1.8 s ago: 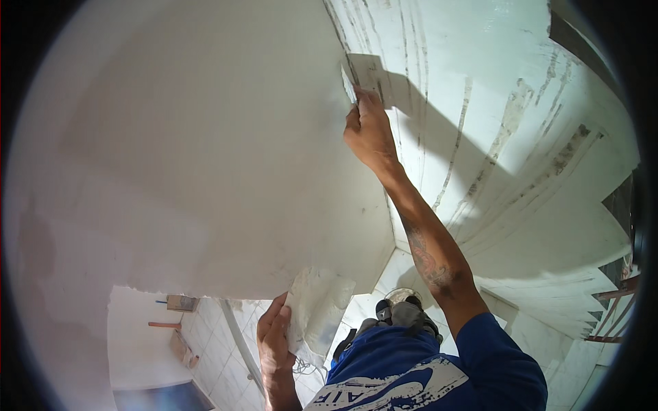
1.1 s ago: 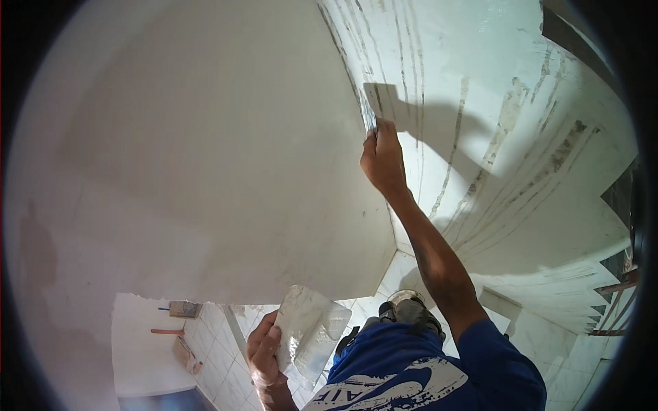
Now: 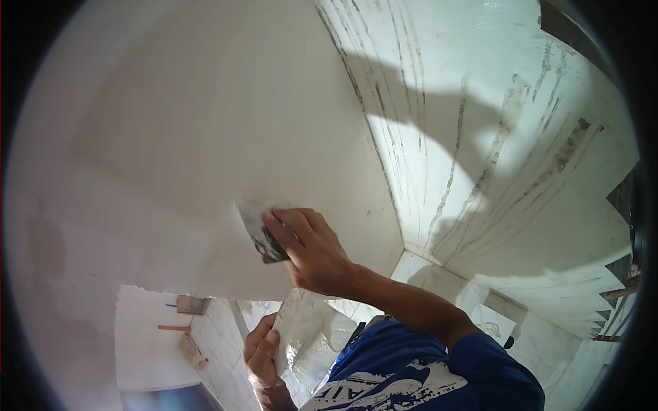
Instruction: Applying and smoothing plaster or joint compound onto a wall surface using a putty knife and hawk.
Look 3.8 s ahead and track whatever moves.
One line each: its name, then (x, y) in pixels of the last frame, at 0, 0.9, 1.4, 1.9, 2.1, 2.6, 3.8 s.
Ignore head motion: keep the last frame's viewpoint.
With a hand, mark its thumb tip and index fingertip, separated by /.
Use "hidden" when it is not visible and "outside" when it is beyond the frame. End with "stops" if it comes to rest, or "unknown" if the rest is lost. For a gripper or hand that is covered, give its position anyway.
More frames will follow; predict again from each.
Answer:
steel putty knife with black grip: (263, 230) (263, 224) (262, 184) (314, 115) (254, 243) (263, 192) (278, 296)
wide metal blade loaded with plaster: (311, 337) (330, 349) (338, 353) (349, 351) (347, 348) (346, 349) (358, 360)
left hand: (271, 332)/(283, 310) (287, 350)/(297, 322) (303, 359)/(311, 334) (315, 359)/(322, 334) (311, 359)/(319, 333) (310, 360)/(320, 337) (311, 364)/(323, 342)
right hand: (298, 237)/(275, 201) (299, 228)/(277, 189) (291, 203)/(280, 172) (315, 143)/(316, 116) (289, 231)/(262, 217) (287, 205)/(273, 187) (306, 288)/(274, 271)

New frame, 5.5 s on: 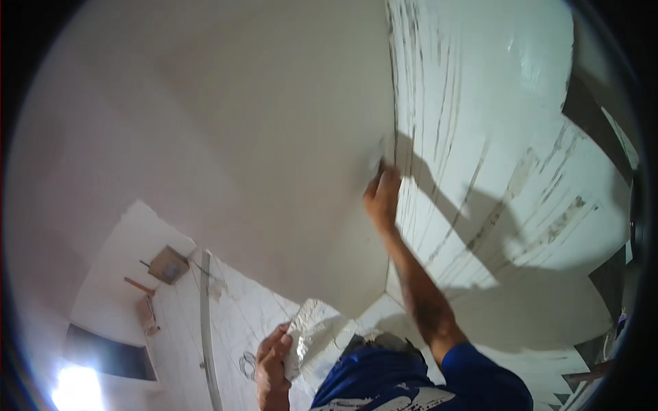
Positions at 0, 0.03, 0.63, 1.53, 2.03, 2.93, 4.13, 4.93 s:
steel putty knife with black grip: (376, 160) (365, 167) (359, 221) (265, 41) (166, 120) (319, 60) (419, 174) (387, 190)
wide metal blade loaded with plaster: (313, 337) (318, 336) (306, 307) (314, 297) (322, 294) (302, 275) (313, 185) (315, 180)
left hand: (284, 338)/(295, 324) (285, 337)/(296, 322) (271, 302)/(279, 284) (283, 291)/(292, 277) (293, 292)/(300, 281) (271, 272)/(285, 257) (262, 171)/(284, 150) (270, 171)/(281, 153)
right hand: (372, 177)/(383, 157) (361, 188)/(374, 164) (366, 234)/(364, 222) (302, 53)/(286, 24) (227, 96)/(197, 72) (337, 57)/(327, 71) (449, 178)/(428, 158) (416, 195)/(398, 173)

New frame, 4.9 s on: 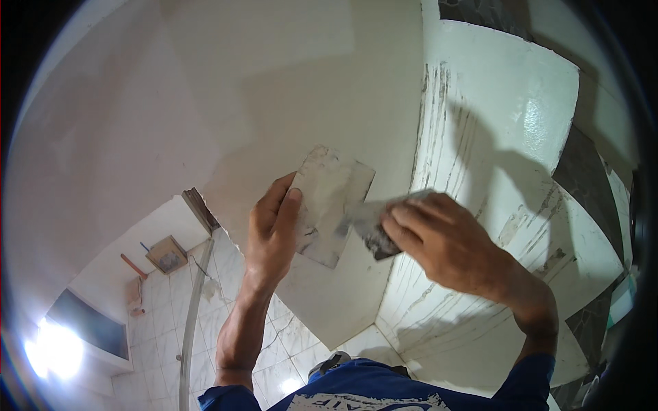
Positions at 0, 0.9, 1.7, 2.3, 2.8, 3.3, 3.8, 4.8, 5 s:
steel putty knife with black grip: (386, 223) (412, 95) outside outside (287, 19) outside outside (344, 4) (295, 130)
wide metal blade loaded with plaster: (329, 204) (322, 217) (331, 299) (340, 301) (343, 304) (346, 304) (353, 309) (342, 317) (343, 316)
left hand: (294, 190)/(305, 176) (288, 206)/(297, 193) (297, 297)/(302, 282) (308, 297)/(316, 284) (313, 302)/(321, 289) (314, 303)/(319, 290) (320, 306)/(326, 293) stops
right hand: (409, 231)/(397, 210) (429, 108)/(395, 92) outside outside (314, 22)/(287, 2) outside outside (350, 34)/(355, 19) (317, 120)/(307, 108)

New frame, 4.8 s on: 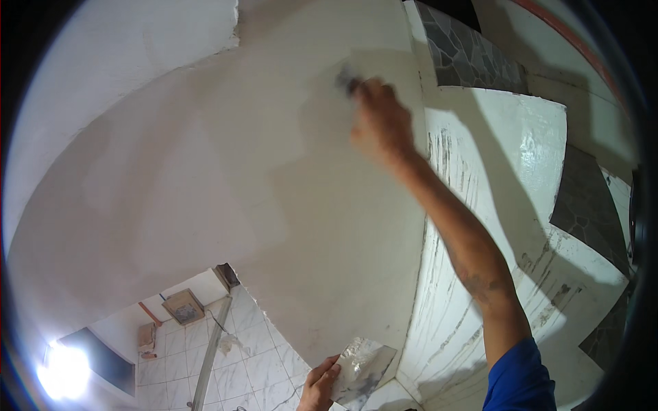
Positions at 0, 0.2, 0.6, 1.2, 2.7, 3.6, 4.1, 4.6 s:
steel putty knife with black grip: (349, 80) (313, 212) (414, 53) (402, 20) (427, 134) (359, 278) (351, 329) (345, 233)
wide metal blade loaded with plaster: (361, 372) (361, 371) (362, 368) (363, 367) (361, 379) (335, 350) (328, 332) (312, 338)
left hand: (336, 366)/(342, 356) (336, 364)/(342, 354) (338, 362)/(343, 351) (336, 357)/(344, 348) (339, 370)/(350, 364) (309, 348)/(318, 338) (306, 325)/(319, 316) (288, 334)/(299, 323)
right hand: (357, 111)/(360, 95) (333, 202)/(322, 191) (399, 68)/(407, 61) (391, 44)/(396, 29) (419, 156)/(423, 142) (374, 285)/(366, 281) (379, 324)/(352, 324) (374, 258)/(360, 249)

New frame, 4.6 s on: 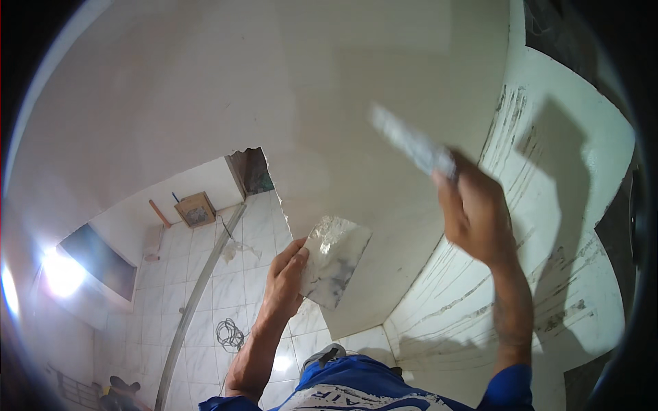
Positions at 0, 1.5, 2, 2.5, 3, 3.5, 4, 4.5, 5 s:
steel putty knife with black grip: (414, 142) (363, 66) (482, 90) (416, 130) (329, 100) (406, 47) (493, 57) (448, 17) (501, 27)
wide metal blade loaded with plaster: (333, 259) (325, 288) stops
left hand: (308, 248)/(322, 238) (299, 278)/(313, 268) (298, 280)/(310, 271) (295, 281)/(309, 271) (296, 278)/(309, 268) (297, 279)/(311, 270) stops
right hand: (440, 183)/(428, 166) (362, 103)/(373, 85) (469, 112)/(475, 100) (423, 144)/(422, 118) (362, 120)/(355, 86) (425, 85)/(425, 57) (505, 64)/(496, 64) (462, 49)/(457, 23) (491, 43)/(497, 41)

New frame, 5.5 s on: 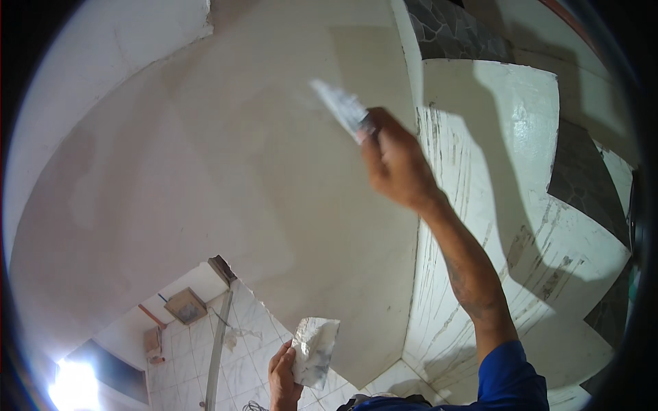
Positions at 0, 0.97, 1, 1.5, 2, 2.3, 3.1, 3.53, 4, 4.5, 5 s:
steel putty knife with black grip: (343, 110) (398, 184) (398, 201) (353, 342) (426, 83) (362, 51) (304, 155) (378, 54) (369, 73) (260, 247) (359, 109)
wide metal blade loaded with plaster: (315, 351) (272, 323) (260, 316) (272, 253) (274, 290) (300, 335) (309, 343) (308, 345) (308, 347) (311, 353) (313, 357)
left hand: (291, 348)/(301, 337) (248, 334)/(259, 314) (238, 329)/(247, 309) (240, 286)/(244, 254) (261, 318)/(244, 290) (272, 349)/(271, 328) (285, 353)/(287, 340) (294, 356)/(284, 341) (285, 351)/(283, 336) (289, 352)/(298, 341) (293, 355)/(302, 345)
right hand: (364, 134)/(359, 124) (417, 185)/(411, 180) (418, 206)/(409, 196) (383, 351)/(356, 331) (426, 110)/(424, 96) (358, 78)/(367, 62) (333, 165)/(335, 140) (378, 75)/(382, 71) (368, 95)/(365, 75) (285, 242)/(264, 225) (359, 144)/(366, 120)

